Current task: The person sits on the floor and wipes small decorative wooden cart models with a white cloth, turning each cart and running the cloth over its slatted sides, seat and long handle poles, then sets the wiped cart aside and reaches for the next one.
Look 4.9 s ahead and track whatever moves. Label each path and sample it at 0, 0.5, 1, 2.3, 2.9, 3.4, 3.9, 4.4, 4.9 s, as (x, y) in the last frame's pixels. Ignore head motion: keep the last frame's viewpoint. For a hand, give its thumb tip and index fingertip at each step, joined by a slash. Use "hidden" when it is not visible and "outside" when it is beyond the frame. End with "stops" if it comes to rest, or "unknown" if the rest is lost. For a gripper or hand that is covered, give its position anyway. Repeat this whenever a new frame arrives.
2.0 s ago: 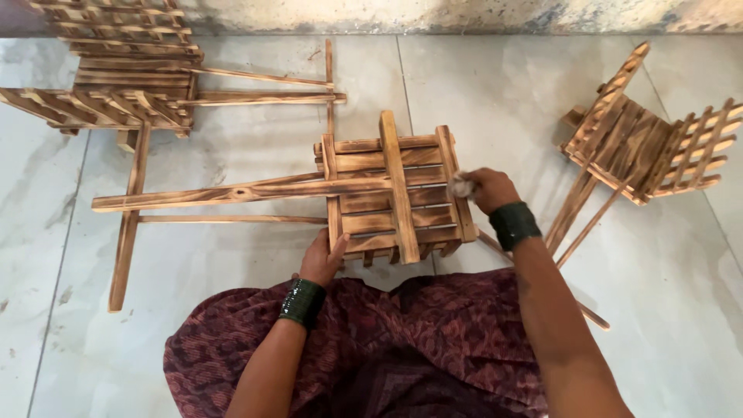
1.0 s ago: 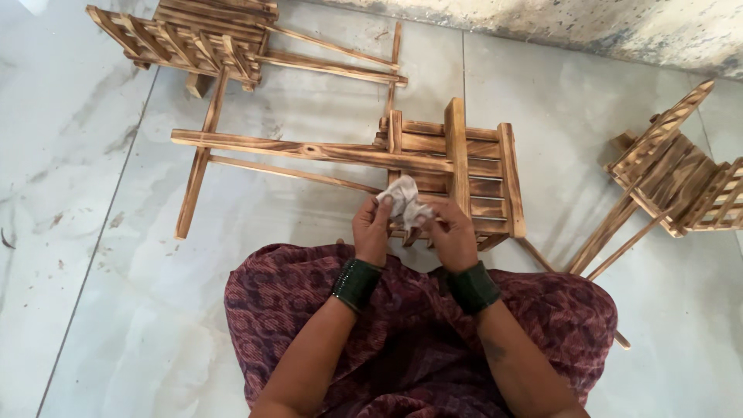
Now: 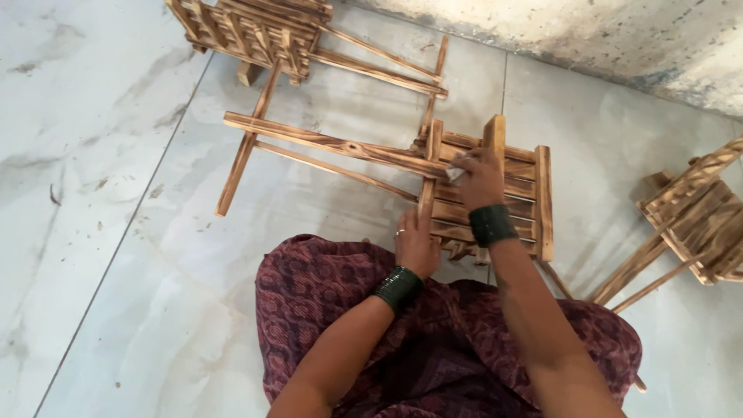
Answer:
wooden cart model: (447, 186) (458, 177) (460, 175) (462, 176) (467, 174) (461, 178) (462, 177) (461, 178) (445, 179)
white cloth: (457, 172) (316, 128) hidden hidden (322, 131) (259, 114) (286, 134) (388, 161) (426, 144)
left hand: (436, 239)/(424, 201) (435, 239)/(428, 204) (441, 235)/(430, 198) (445, 229)/(437, 217) (441, 235)/(434, 205) (442, 238)/(435, 213) (439, 231)/(432, 211) (443, 239)/(434, 219) (441, 239)/(443, 207)
right hand: (462, 169)/(452, 162) (316, 141)/(301, 133) (243, 196)/(226, 199) (315, 183)/(307, 183) (338, 122)/(320, 125) (276, 111)/(252, 109) (298, 145)/(288, 134) (408, 169)/(396, 165) (438, 141)/(429, 136)

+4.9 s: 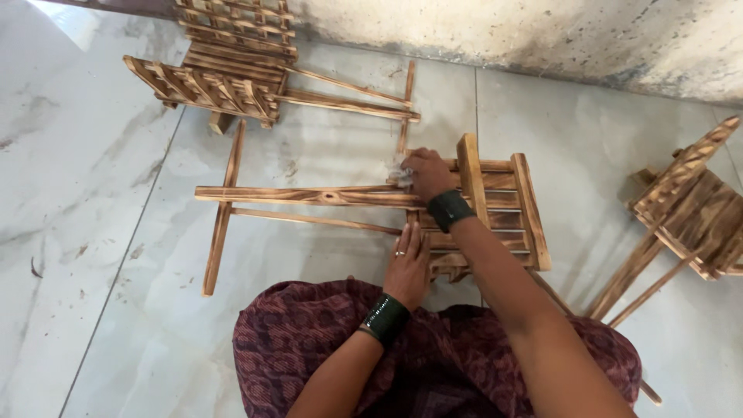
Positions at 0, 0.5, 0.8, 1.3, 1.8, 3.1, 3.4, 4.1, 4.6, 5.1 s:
wooden cart model: (425, 204) (434, 204) (434, 202) (437, 205) (447, 200) (442, 209) (443, 225) (447, 237) (451, 250) (455, 196)
white cloth: (399, 173) (412, 175) (488, 171) hidden hidden hidden hidden (505, 297) (443, 225) (435, 239)
left hand: (428, 266)/(425, 233) (425, 263)/(424, 232) (416, 258)/(400, 229) (417, 257)/(407, 238) (392, 247)/(391, 225) (409, 255)/(394, 233) (426, 254)/(377, 217) (416, 247)/(395, 215) stops
right hand: (412, 168)/(401, 165) (436, 168)/(422, 160) (489, 162)/(496, 159) (465, 164)/(488, 158) (488, 199)/(519, 184) (460, 238)/(491, 225) (456, 260)/(480, 245) (496, 296)/(502, 277) (461, 222)/(445, 215) (454, 238)/(434, 229)

